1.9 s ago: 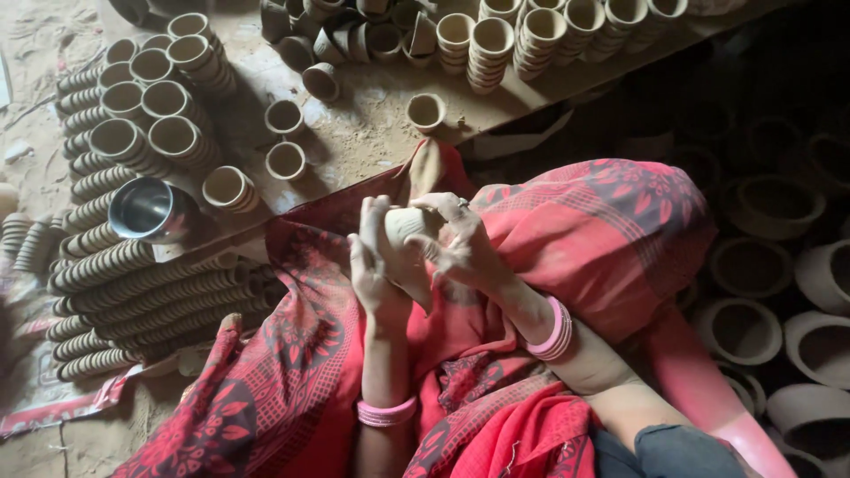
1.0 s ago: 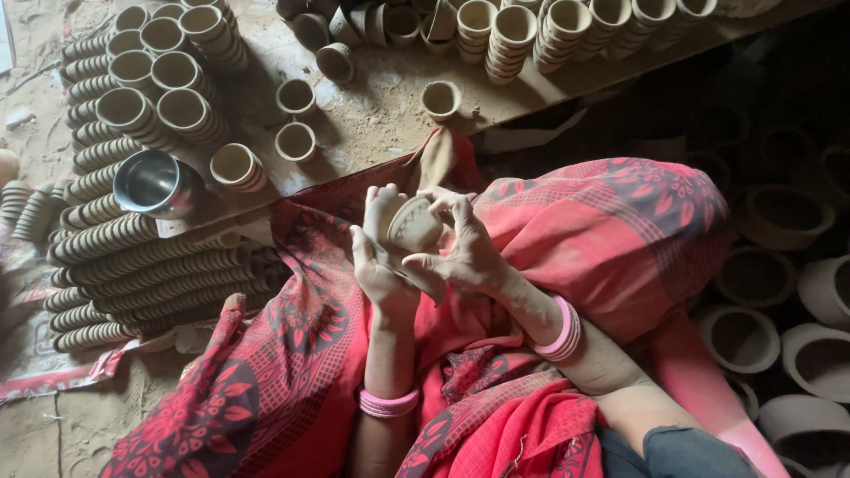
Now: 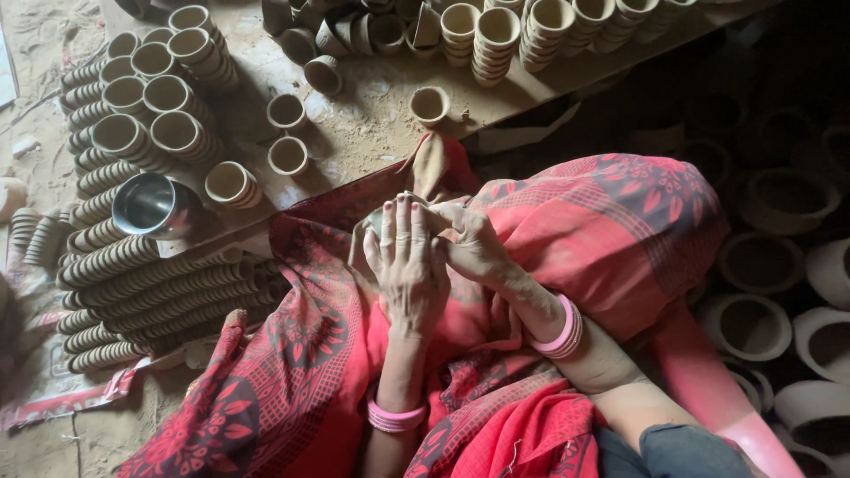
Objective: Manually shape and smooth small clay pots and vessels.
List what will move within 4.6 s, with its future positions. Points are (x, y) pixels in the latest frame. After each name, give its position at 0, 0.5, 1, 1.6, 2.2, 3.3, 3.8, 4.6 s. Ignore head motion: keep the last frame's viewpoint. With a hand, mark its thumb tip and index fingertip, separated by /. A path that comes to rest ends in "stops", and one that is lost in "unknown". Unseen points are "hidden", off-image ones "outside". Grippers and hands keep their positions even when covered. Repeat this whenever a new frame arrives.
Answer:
small ribbed clay cup: (430, 223) (424, 219) (429, 227) (424, 223) (408, 223) (406, 222) (408, 218) (393, 232)
piece of sandpaper: (368, 239) (365, 237) (368, 244) (366, 246) (378, 246) (402, 255) (392, 248) (360, 232)
left hand: (433, 241)/(413, 203) (423, 239)/(409, 204) (428, 242)/(412, 211) (422, 242)/(406, 209) (342, 233)/(358, 209) (354, 233)/(373, 199) (348, 235)/(367, 201) (378, 232)/(348, 203)
right hand: (427, 236)/(416, 209) (425, 234)/(416, 208) (427, 229)/(418, 216) (425, 239)/(419, 224) (422, 250)/(414, 230) (426, 226)/(412, 217) (426, 234)/(415, 218) (412, 264)/(392, 243)

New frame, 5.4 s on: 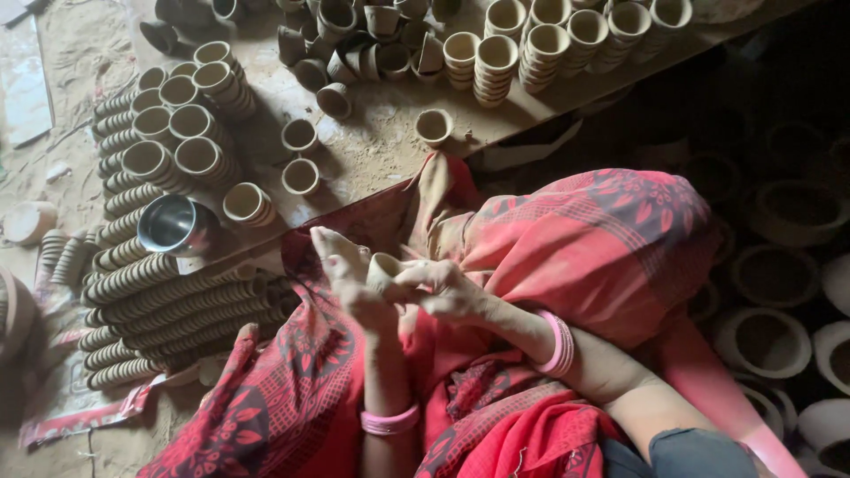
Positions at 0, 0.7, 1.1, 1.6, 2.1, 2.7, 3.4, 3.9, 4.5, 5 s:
small ribbed clay cup: (386, 275) (418, 237) (403, 232) (412, 224) (411, 233) (411, 232) (414, 230) (410, 234) (406, 238) hidden
piece of sandpaper: (345, 255) (379, 256) (392, 267) (380, 254) (401, 267) (388, 252) (392, 235) (381, 252) (400, 264) (413, 218)
left hand: (349, 260)/(333, 231) (331, 248)/(332, 216) (341, 251)/(348, 212) (342, 254)/(340, 215) (356, 250)/(365, 212) (359, 252)/(364, 214) (407, 247)/(393, 213) (424, 247)/(406, 210) (382, 242)/(383, 211) (430, 255)/(416, 219)
right hand: (408, 290)/(396, 281) (436, 225)/(413, 225) (418, 265)/(401, 237) (433, 237)/(419, 220) (425, 251)/(413, 232) (423, 249)/(413, 231) (430, 245)/(415, 228) (432, 251)/(414, 233) (426, 256)/(412, 238) (435, 240)/(425, 222)

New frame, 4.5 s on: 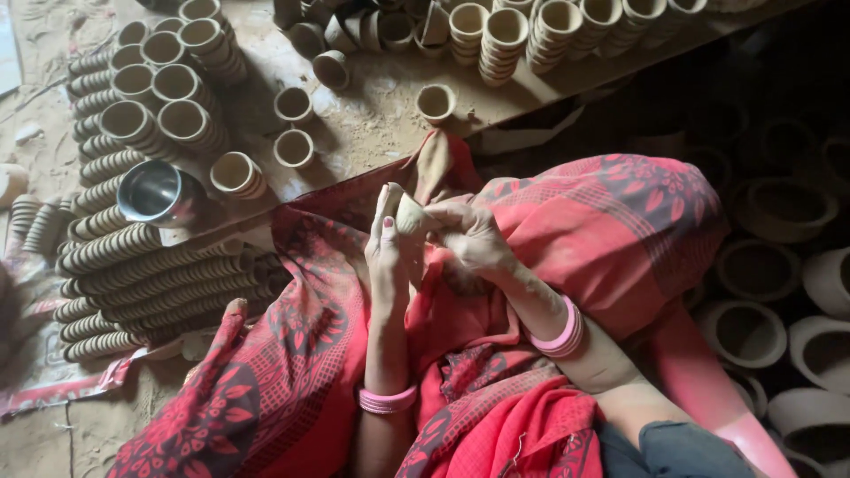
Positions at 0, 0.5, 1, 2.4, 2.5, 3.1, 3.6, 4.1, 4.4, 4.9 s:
small ribbed clay cup: (412, 218) hidden hidden (422, 214) (422, 216) (430, 194) (421, 208) (409, 231) (413, 214) (418, 217)
piece of sandpaper: (405, 244) (422, 196) (419, 199) (394, 234) (391, 234) (380, 217) (378, 222) (377, 222) (376, 231) (391, 231)
left hand: (388, 220)/(390, 188) (438, 236)/(426, 198) (437, 237)/(424, 200) (360, 227)/(377, 202) (354, 228)/(373, 204) (433, 232)/(411, 192) (427, 227)/(395, 188) (383, 214)/(367, 180) (337, 227)/(355, 195) (353, 230)/(366, 184)
right hand: (431, 237)/(418, 218) (441, 221)/(433, 203) (437, 223)/(427, 203) (430, 245)/(426, 229) (432, 241)/(428, 224) (436, 222)/(428, 207) (432, 234)/(417, 217) (423, 247)/(410, 234) (435, 230)/(420, 220) (431, 242)/(421, 227)

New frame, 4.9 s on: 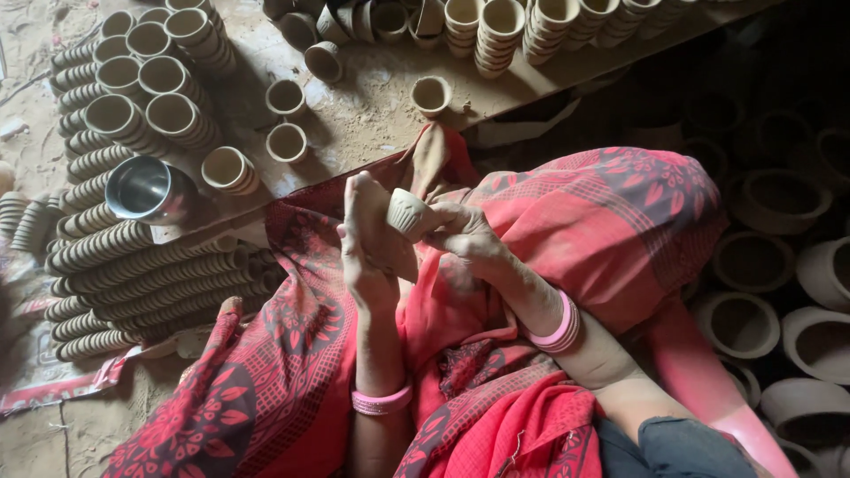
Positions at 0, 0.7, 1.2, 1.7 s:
left hand: (345, 230)/(357, 183) (389, 224)/(369, 187) (386, 228)/(365, 191) (392, 228)/(378, 194)
right hand: (425, 240)/(415, 224) (405, 262)/(394, 253) (417, 255)/(401, 244) (416, 259)/(402, 244)

